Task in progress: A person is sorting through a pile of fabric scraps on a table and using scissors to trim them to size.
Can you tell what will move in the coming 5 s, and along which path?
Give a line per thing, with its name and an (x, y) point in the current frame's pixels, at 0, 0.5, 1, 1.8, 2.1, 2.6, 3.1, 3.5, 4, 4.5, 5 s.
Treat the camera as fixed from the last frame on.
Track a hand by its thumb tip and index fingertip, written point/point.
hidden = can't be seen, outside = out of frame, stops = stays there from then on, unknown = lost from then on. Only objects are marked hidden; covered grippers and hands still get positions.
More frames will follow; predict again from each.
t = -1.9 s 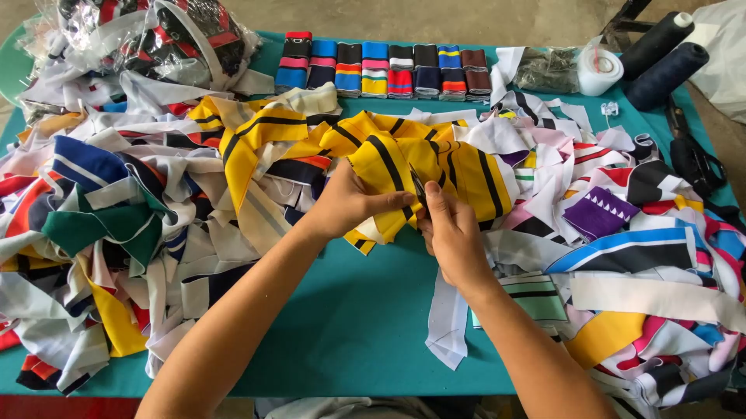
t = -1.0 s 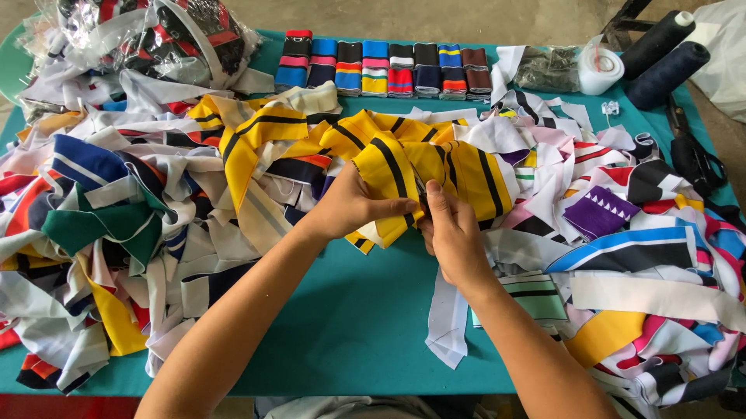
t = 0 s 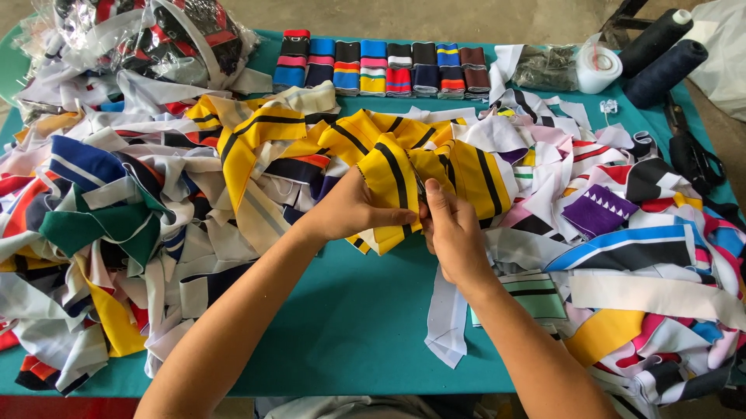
red-handled thread snips: (422, 192) (423, 192) (422, 192) (422, 192) (420, 193) (418, 195) (423, 193) (420, 193) (420, 192) (420, 198) (466, 168)
left hand: (411, 224)/(413, 177) (412, 228)/(416, 181) (416, 234)/(419, 190) (417, 235)/(420, 192) (410, 238)/(416, 197) (411, 234)/(416, 194) (414, 240)/(419, 197) (410, 243)/(418, 200) (407, 245)/(413, 208) (410, 246)/(415, 213) (401, 189)/(417, 172)
right hand: (434, 182)/(422, 218) (434, 180)/(419, 217) (432, 181)/(419, 217) (434, 181)/(420, 218) (432, 182)/(417, 219) (432, 182)/(415, 221) (436, 182)/(417, 217) (433, 183)/(419, 221) (433, 182)/(417, 219) (430, 182)/(426, 227) (424, 175)/(443, 174)

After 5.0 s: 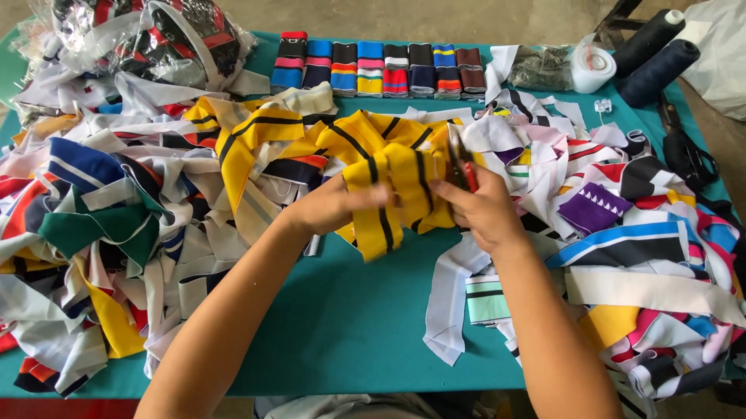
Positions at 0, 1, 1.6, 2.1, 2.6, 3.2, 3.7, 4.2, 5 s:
yellow fabric with black stripes: (394, 175) (388, 152) (399, 143) (410, 157) stops
red-handled thread snips: (462, 166) (476, 169) (530, 149) (429, 181) (408, 189) stops
left hand: (398, 188)/(414, 171) (349, 116)/(374, 114) (290, 94)/(323, 108) (395, 169)/(388, 135) (390, 181)/(384, 141) (398, 192)/(390, 141) (394, 191)/(387, 141) (395, 193)/(386, 137) (396, 197)/(390, 142)
right hand: (421, 173)/(439, 172) (449, 153)/(460, 151) (505, 141)/(522, 127) (430, 174)/(437, 219) (419, 178)/(406, 215) (416, 181)/(411, 221) (419, 178)/(416, 219) stops

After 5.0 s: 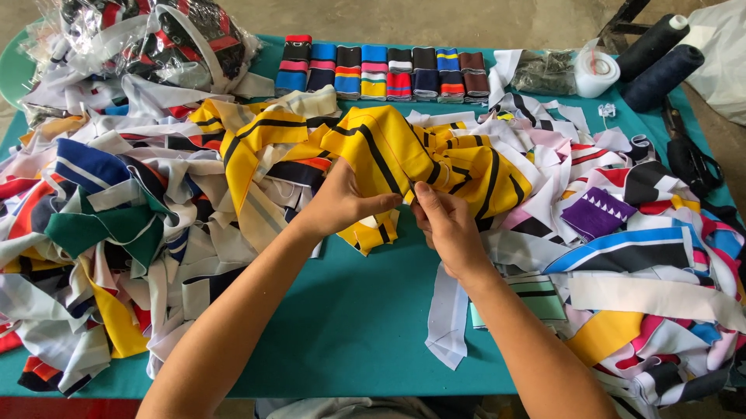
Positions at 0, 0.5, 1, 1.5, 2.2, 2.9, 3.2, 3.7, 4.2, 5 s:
left hand: (400, 201)/(394, 147) (401, 201)/(396, 146) (403, 202)/(398, 149) (404, 210)/(402, 157) (405, 212)/(403, 159) (408, 215)/(409, 159) (408, 217)/(410, 160) (409, 222)/(413, 167) (407, 218)/(408, 161) (411, 226)/(418, 177)

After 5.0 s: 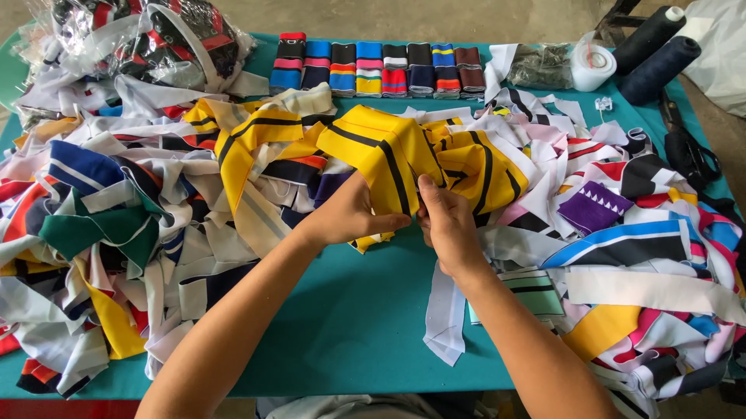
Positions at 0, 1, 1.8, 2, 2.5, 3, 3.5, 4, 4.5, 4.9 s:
left hand: (408, 223)/(414, 174) (408, 233)/(418, 184) (408, 231)/(416, 178) (408, 230)/(416, 181) (409, 235)/(419, 189) (408, 238)/(419, 194) (409, 240)/(420, 197) (408, 244)/(419, 200) (407, 244)/(420, 195) (405, 235)/(416, 189)
right hand: (425, 180)/(420, 218) (430, 179)/(419, 217) (429, 178)/(424, 218) (432, 177)/(421, 217) (433, 178)/(422, 215) (431, 177)/(422, 215) (433, 176)/(423, 215) (432, 175)/(426, 216) (437, 175)/(424, 217) (441, 175)/(422, 216)

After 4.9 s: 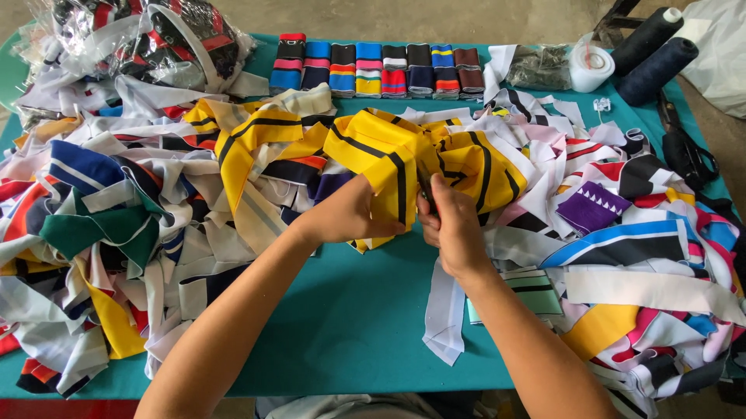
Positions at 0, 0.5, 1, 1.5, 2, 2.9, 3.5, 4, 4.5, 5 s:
yellow fabric with black stripes: (416, 162) (406, 168) (406, 166) (402, 166) (383, 189) (414, 192) stops
red-handled thread snips: (427, 190) (476, 167) (448, 207) (490, 180) (429, 194) (495, 156) (418, 170) (430, 158) (441, 153) (430, 182)
left hand: (404, 234)/(416, 188) (384, 177)/(384, 142) (328, 124)/(339, 127) (359, 144)/(360, 159) (330, 131)/(325, 151) (397, 183)/(395, 171) (385, 141)/(390, 147) (408, 178)/(402, 178) (407, 176)/(403, 169) (392, 173)/(397, 153)
right hand: (440, 175)/(421, 216) (445, 158)/(466, 168) (418, 216)/(428, 212) (467, 186)/(471, 188) (426, 202)/(427, 179) (482, 154)/(489, 149) (393, 176)/(398, 158) (398, 167)/(413, 181) (409, 158)/(411, 153) (401, 184)/(412, 176)

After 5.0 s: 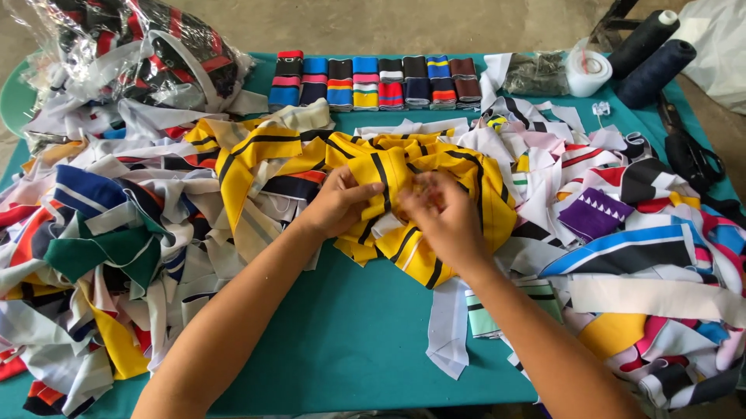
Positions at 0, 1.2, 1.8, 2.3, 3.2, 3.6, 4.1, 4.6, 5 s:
red-handled thread snips: (427, 193) (409, 194) (402, 196) (401, 196) (402, 195) (405, 195) stops
left hand: (389, 185)/(393, 165) (376, 166)/(374, 157) (391, 192)/(380, 167) (394, 196)/(383, 170) (396, 199)/(386, 169) (404, 205)/(392, 177) stops
right hand: (397, 196)/(409, 187) (414, 188)/(406, 222) (411, 190)/(404, 225) (408, 187)/(409, 229) (408, 184)/(404, 218) stops

